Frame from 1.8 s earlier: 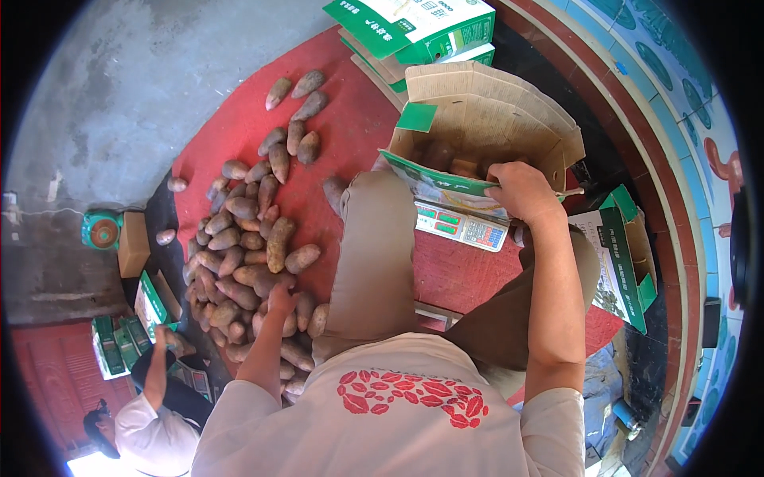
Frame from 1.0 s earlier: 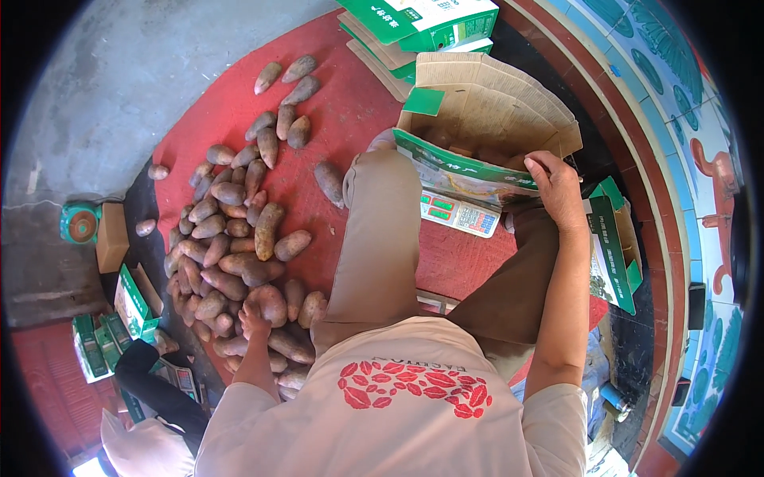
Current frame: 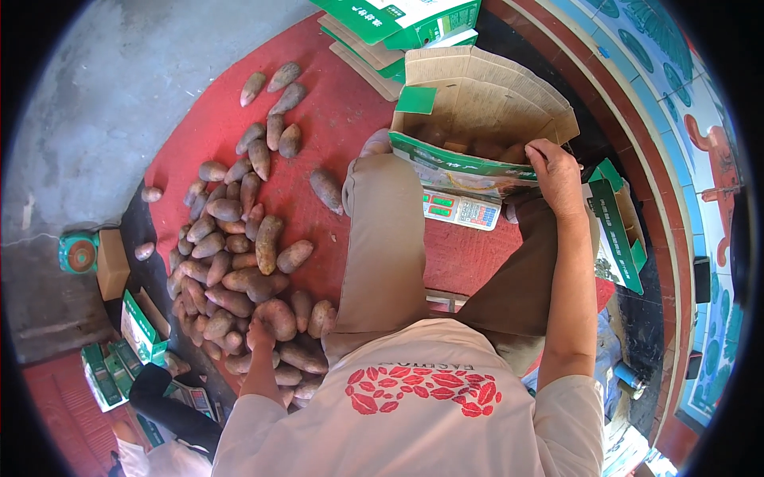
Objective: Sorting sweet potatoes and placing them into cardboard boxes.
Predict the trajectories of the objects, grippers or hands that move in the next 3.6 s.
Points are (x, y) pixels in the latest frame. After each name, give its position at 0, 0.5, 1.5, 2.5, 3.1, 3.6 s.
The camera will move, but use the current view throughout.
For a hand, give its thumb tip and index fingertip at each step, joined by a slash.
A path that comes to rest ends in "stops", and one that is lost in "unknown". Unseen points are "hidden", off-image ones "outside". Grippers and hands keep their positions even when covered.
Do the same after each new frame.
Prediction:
green and white cardboard box: (481, 125) (484, 124) (502, 126) (490, 128) (488, 126) hidden
reddish sweet potato: hidden (237, 299) (453, 128) stops
left hand: (271, 327)/(259, 322) (254, 302)/(225, 291) (494, 113)/(497, 74) unknown
right hand: (532, 151)/(535, 147) (523, 143)/(525, 142) (526, 150)/(528, 151) (514, 148)/(517, 149) (514, 148)/(517, 149) unknown

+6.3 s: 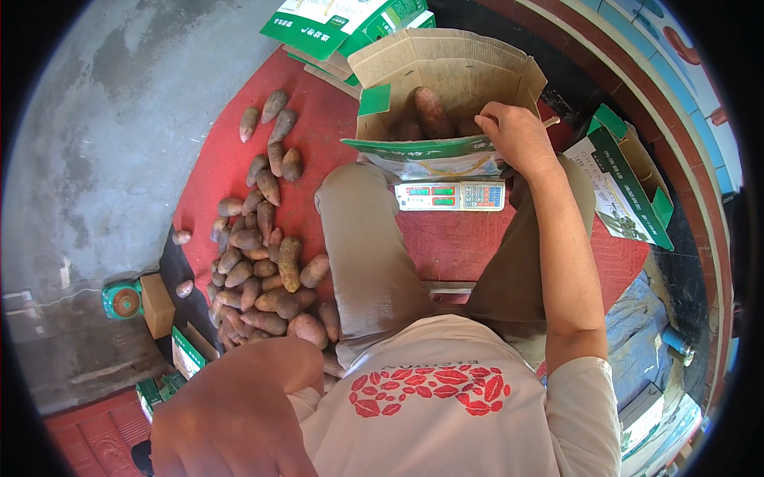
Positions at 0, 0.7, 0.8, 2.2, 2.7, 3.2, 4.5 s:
left hand: outside (324, 329)/(308, 317) (327, 335)/(311, 322) (326, 342)/(320, 323) (328, 341)/(321, 328) (330, 315)/(317, 292) (334, 264)/(313, 255)
right hand: (483, 118)/(490, 119) (486, 118)/(494, 123) (487, 118)/(496, 124) (500, 111)/(503, 113) (499, 113)/(501, 114) (504, 109)/(506, 109) (487, 118)/(493, 120)

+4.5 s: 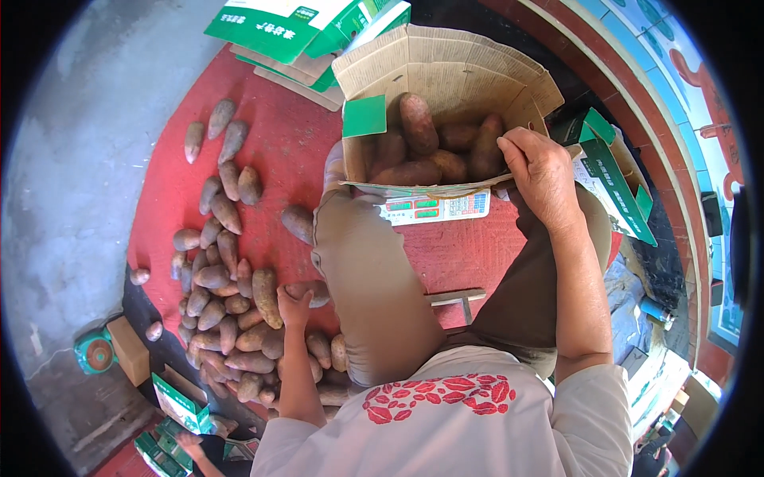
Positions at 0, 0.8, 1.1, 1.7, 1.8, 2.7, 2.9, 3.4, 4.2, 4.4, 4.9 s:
green and white cardboard box: (444, 117) (462, 115) (466, 114) (450, 118) stops
brown oval sweet potato: (307, 293) (408, 123) (423, 134) (457, 150) stops
left hand: (314, 293)/(287, 285) (443, 151)/(411, 85) (443, 146)/(452, 101) (284, 258)/(275, 247) (292, 290)/(284, 285) unknown

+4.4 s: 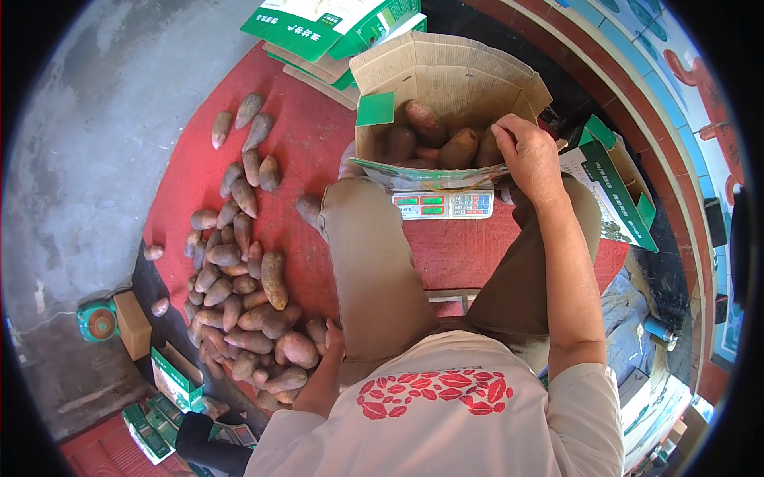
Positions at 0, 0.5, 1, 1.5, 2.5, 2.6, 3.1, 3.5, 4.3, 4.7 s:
large tapered sweet potato: hidden (322, 320) (301, 289) (280, 159) (429, 140) (429, 140) (429, 140) (429, 140) (429, 140) (434, 160)
left hand: (351, 324)/(331, 318) (338, 319)/(326, 302) (314, 288)/(295, 282) (298, 191)/(254, 155) (396, 139)/(385, 109) (390, 138)/(379, 110) (374, 133)/(355, 108) unknown
right hand: (500, 130)/(504, 129) (502, 128)/(505, 127) (509, 126)/(512, 127) (506, 132)/(511, 135) (504, 138)/(507, 139) (503, 134)/(506, 135) (505, 123)/(506, 123) (540, 126)/(541, 125) (472, 111)/(472, 105) (433, 137)/(430, 134)

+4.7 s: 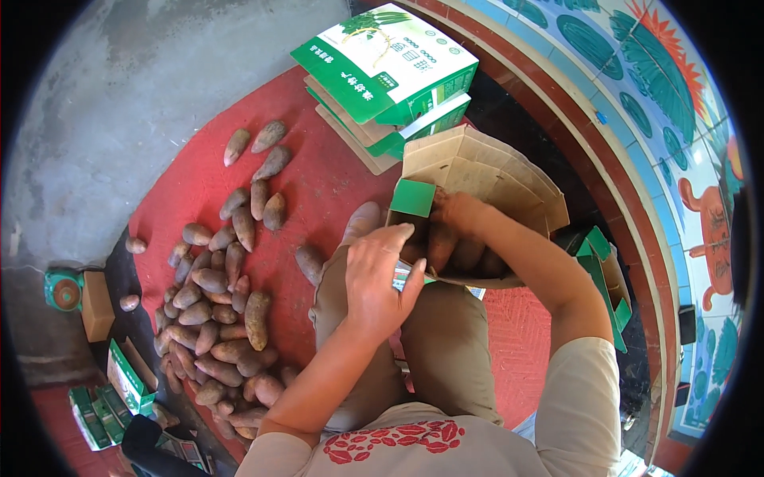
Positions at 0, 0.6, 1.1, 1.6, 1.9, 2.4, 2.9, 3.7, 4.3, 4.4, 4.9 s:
large tapered sweet potato: (442, 244) (465, 223) (425, 246) (267, 348) (343, 341) hidden hidden hidden hidden hidden hidden
left hand: (422, 262)/(411, 228) (434, 259)/(419, 222) (397, 263)/(389, 232) (279, 367)/(248, 351) (298, 391)/(280, 372) (301, 366)/(281, 350) (333, 339)/(331, 318) (295, 337)/(293, 319) (275, 293)/(268, 276) (273, 284)/(265, 266) (259, 229)/(246, 206)
right hand: (447, 222)/(443, 219) (487, 239)/(489, 211) (419, 303)/(419, 241) (441, 302)/(434, 256) (489, 301)/(488, 278) (528, 308)/(526, 301) (533, 332)/(533, 329) (481, 446)/(481, 445) (444, 473)/(441, 474) (438, 466)/(435, 466) (488, 402)/(488, 399)

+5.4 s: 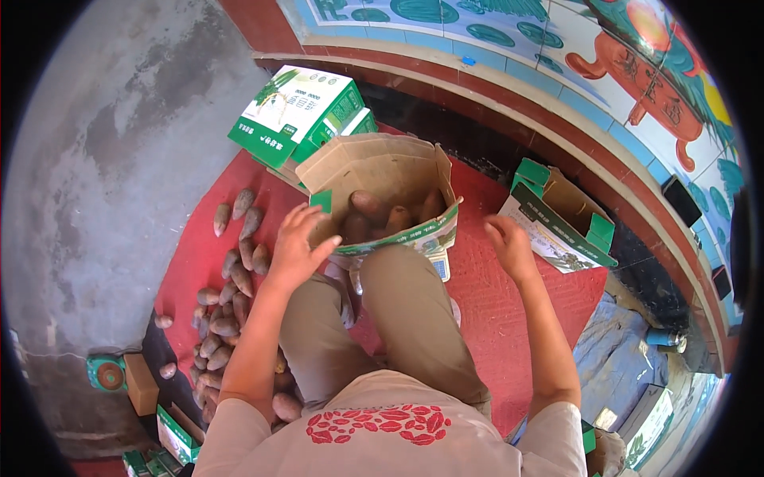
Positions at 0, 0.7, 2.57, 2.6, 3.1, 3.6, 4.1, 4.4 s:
green and white cardboard box: (382, 197) (374, 207) (581, 365) stops
green and white cardboard box: (559, 218) (559, 218) (556, 218) (556, 221) (457, 206) (364, 214) (348, 218) (314, 228)
left hand: (333, 239)/(323, 213) (329, 259)/(329, 249) (340, 220)/(335, 201) (336, 221)/(329, 203) (297, 227)/(288, 213) (278, 234)/(268, 222) (271, 235)/(258, 221) (277, 233)/(261, 220)
right hand: (491, 228)/(491, 222) (399, 151)/(397, 151) (565, 246)/(568, 232) (564, 249)/(566, 237) (524, 213)/(525, 210) (404, 210)/(401, 205) (387, 217)/(374, 191) (363, 229)/(352, 216)

